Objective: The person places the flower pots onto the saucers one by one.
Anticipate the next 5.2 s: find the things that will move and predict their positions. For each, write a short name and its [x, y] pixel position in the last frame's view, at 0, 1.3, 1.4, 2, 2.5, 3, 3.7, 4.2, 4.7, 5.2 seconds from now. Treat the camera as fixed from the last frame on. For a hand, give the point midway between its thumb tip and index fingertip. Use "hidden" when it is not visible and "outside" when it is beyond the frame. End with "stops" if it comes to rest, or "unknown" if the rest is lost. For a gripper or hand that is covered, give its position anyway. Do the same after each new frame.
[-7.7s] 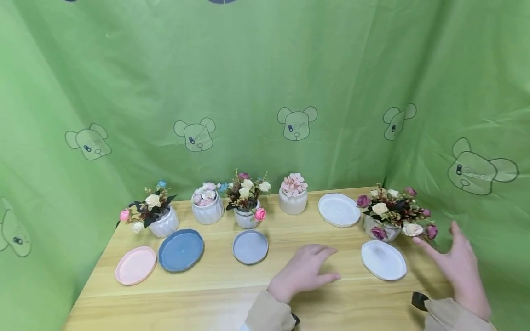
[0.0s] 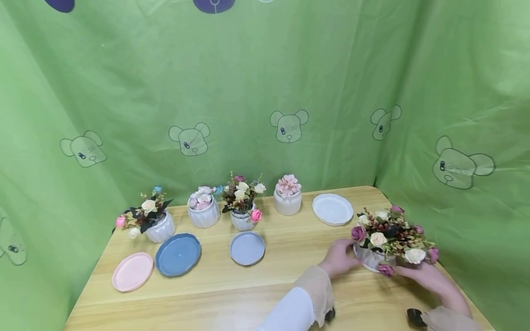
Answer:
white pot with pale pink blossoms: [287, 196] [287, 196] [287, 196] [287, 196] [288, 194] [287, 194] [287, 195] [288, 192] [297, 185] [312, 183]
left hand: [372, 251] [311, 217] [308, 215] [300, 205] [298, 198] [298, 193] [300, 194] [300, 191] [309, 184] [324, 183]

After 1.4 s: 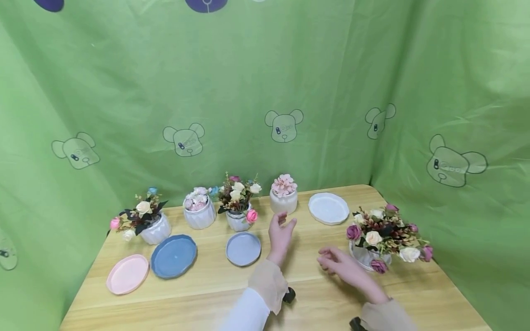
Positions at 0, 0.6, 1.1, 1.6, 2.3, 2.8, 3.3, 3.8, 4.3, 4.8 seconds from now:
white pot with pale pink blossoms: [283, 196] [283, 196] [284, 194] [283, 194] [283, 194] [284, 191] [293, 185] [308, 183] [319, 186] [325, 190]
left hand: [304, 215] [296, 204] [294, 197] [295, 193] [296, 193] [296, 191] [305, 184] [320, 183] [330, 186] [338, 190]
right hand: [331, 254] [335, 229] [341, 225] stops

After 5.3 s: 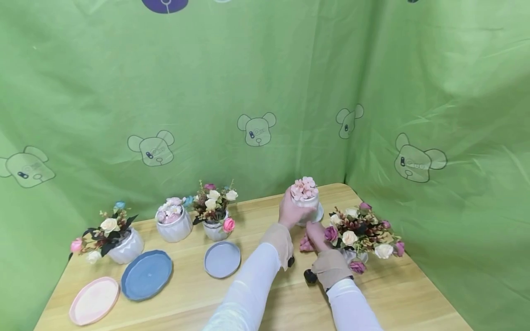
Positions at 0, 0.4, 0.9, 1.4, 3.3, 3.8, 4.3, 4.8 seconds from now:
left hand: [317, 196] [318, 199] [318, 200] [318, 200] [298, 218] [280, 236] [255, 242] [225, 241]

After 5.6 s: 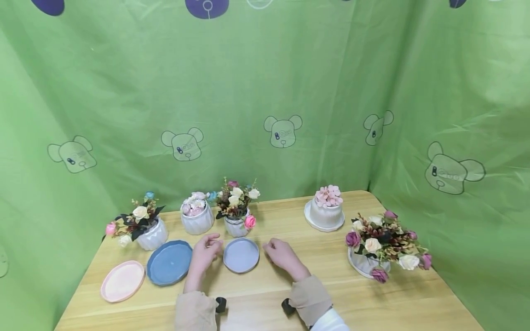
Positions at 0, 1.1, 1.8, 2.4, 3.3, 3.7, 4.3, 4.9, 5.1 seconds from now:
white pot with multicolored roses: [236, 209] [236, 209] [236, 208] [236, 208] [237, 209] [235, 207] [232, 207] [225, 214] [225, 218]
left hand: [234, 238] [238, 225] [251, 217] [252, 218] [251, 215] [250, 213] [247, 213] [239, 222] [239, 226]

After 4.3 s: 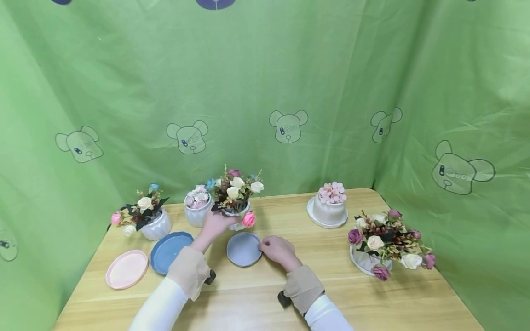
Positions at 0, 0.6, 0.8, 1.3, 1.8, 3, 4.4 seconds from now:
white pot with multicolored roses: [234, 201] [228, 208] [228, 212] [233, 221] [239, 228] [243, 233] [243, 234]
left hand: [249, 208] [242, 216] [242, 220] [247, 230] [252, 234] [256, 239] [257, 239]

